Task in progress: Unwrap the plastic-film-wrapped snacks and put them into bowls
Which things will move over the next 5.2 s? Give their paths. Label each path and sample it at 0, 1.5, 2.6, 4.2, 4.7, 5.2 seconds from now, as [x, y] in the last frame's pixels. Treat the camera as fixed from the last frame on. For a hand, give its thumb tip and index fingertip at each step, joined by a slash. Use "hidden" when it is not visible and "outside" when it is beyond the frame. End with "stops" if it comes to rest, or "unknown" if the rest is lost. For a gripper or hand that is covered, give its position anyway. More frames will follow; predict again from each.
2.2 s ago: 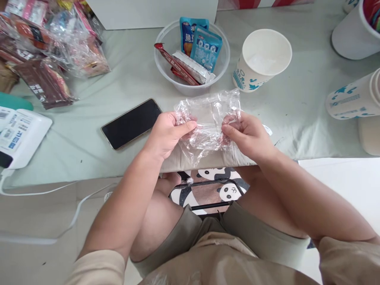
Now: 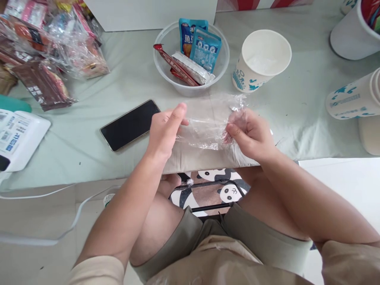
clear plastic film sheet: [209, 123] [206, 129] [213, 129] [254, 65] hidden hidden
clear plastic film wrapper: [89, 59] [89, 59] [89, 59] [89, 59] [89, 59] [96, 66]
pink and cream snack packets: [90, 61] [90, 61] [90, 61] [90, 61] [90, 61] [97, 67]
left hand: [186, 103]/[182, 125] [188, 119]/[173, 118] [206, 132]/[207, 116] [177, 100]/[177, 102] [43, 73]/[64, 93] [37, 84]/[57, 102]
right hand: [224, 124]/[228, 129] [220, 132]/[233, 127] [212, 139]/[215, 140] [249, 74]/[251, 61] [175, 36]/[157, 20] [101, 72]/[91, 67]

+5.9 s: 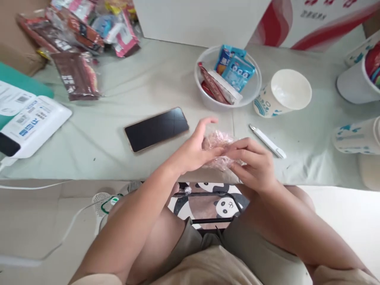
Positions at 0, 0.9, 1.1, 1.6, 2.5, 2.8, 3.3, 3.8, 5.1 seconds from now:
clear plastic film wrapper: [218, 149] [223, 129] [224, 127] [226, 128] [231, 137] [232, 140] [234, 150] [236, 142] [236, 138]
pink and cream snack packets: [218, 147] [221, 129] [222, 128] [223, 129] [228, 134] [229, 136] [228, 138] [227, 141] [229, 137]
white utility knife: [267, 142] [268, 136] [265, 143] [245, 148] [265, 141] [271, 140] stops
left hand: [228, 148]/[221, 126] [227, 128]/[221, 122] [229, 128]/[223, 119] [228, 132]/[224, 122] unknown
right hand: [226, 156]/[223, 160] [259, 135]/[263, 135] [264, 133]/[255, 141] [234, 138]/[238, 156] [258, 137]/[258, 133] [242, 164]/[241, 147] [250, 146]/[258, 140] [265, 120]/[264, 120] [237, 140]/[238, 131]

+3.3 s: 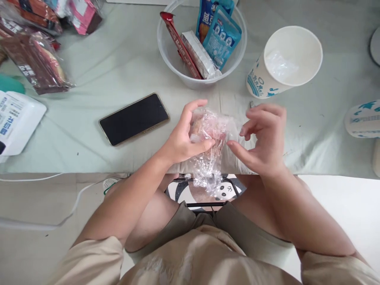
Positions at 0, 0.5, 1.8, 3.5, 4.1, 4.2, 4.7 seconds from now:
clear plastic film wrapper: [211, 144] [219, 134] [221, 128] [206, 131] [209, 134] [210, 133] [203, 131]
pink and cream snack packets: [210, 129] [211, 131] [212, 128] outside [193, 41] [189, 51] [188, 59]
right hand: [228, 140]/[237, 132] [248, 107]/[251, 105] [215, 132]/[221, 120] outside [204, 38]/[205, 25] [193, 61]/[179, 37] [186, 59]/[180, 51]

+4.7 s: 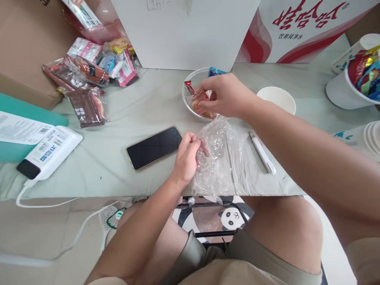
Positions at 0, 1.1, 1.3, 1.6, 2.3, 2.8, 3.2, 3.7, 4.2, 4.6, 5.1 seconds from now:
clear plastic film wrapper: [218, 155] [233, 175] [233, 167] [228, 166] [230, 155] [230, 156] [228, 155] [221, 164] [220, 155] [214, 153] [241, 149]
pink and cream snack packets: [203, 104] [210, 97] stops
left hand: [202, 141]/[193, 144] [196, 126]/[202, 135] [193, 137]/[203, 135] [199, 150]/[199, 149] [203, 160]/[201, 142] [198, 158]/[203, 149] [196, 148]/[203, 154] [187, 142]/[189, 144] [190, 133]/[187, 142] [165, 116]/[169, 133] [201, 174]/[207, 139]
right hand: [202, 105]/[199, 100] [269, 138]/[265, 148] [269, 134]/[267, 144] [261, 131]/[265, 141] [245, 144]/[255, 130] [243, 145]/[251, 132] [245, 144]/[254, 131] [242, 156]/[240, 145] [261, 134]/[255, 147] [268, 139]/[263, 136] [286, 131]/[295, 131]

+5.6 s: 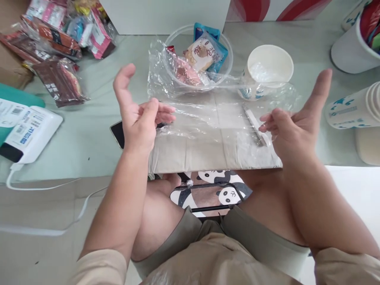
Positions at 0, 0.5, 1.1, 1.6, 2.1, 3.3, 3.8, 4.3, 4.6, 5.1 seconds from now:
clear plastic film wrapper: [214, 103] [204, 108] [210, 124] [198, 161] [210, 133] [215, 138] [214, 145] [214, 142] [211, 135] [214, 153]
left hand: [165, 92]/[149, 79] [163, 118]/[161, 111] [169, 96]/[155, 105] [190, 119]/[179, 120] [199, 117]/[187, 125] [206, 127]/[199, 107] [215, 139]/[202, 139] [204, 129]/[192, 134] [205, 123]/[187, 138] [214, 138]/[202, 114]
right hand: [268, 111]/[306, 73] [262, 121]/[262, 121] [267, 115]/[276, 103] [210, 150]/[212, 146] [220, 124]/[228, 130] [242, 127]/[242, 134] [232, 125]/[235, 102] [243, 117]/[250, 115] [244, 114]/[247, 106] [220, 133]/[223, 118]

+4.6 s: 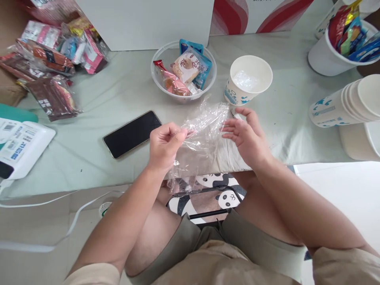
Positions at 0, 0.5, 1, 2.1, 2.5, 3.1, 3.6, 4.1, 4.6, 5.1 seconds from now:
clear plastic film wrapper: [199, 141] [203, 158] [192, 141] [205, 137] [201, 129] [206, 126] [206, 128] [203, 140] [196, 141] [201, 143]
left hand: [191, 130]/[176, 146] [201, 143]/[190, 121] [164, 109]/[164, 108] [199, 143]/[190, 127] [195, 133]/[188, 121] [180, 118]/[180, 119] [180, 125]/[181, 123] [184, 134]/[182, 132] [185, 141]/[179, 127] [175, 127]/[167, 112]
right hand: [229, 119]/[233, 111] [208, 138]/[210, 124] [206, 140]/[216, 112] [227, 126]/[232, 132] [212, 131]/[216, 130] [217, 127]/[213, 118] [219, 127]/[214, 120] [222, 128]/[219, 131] [219, 136]/[218, 121] [203, 154]/[213, 155]

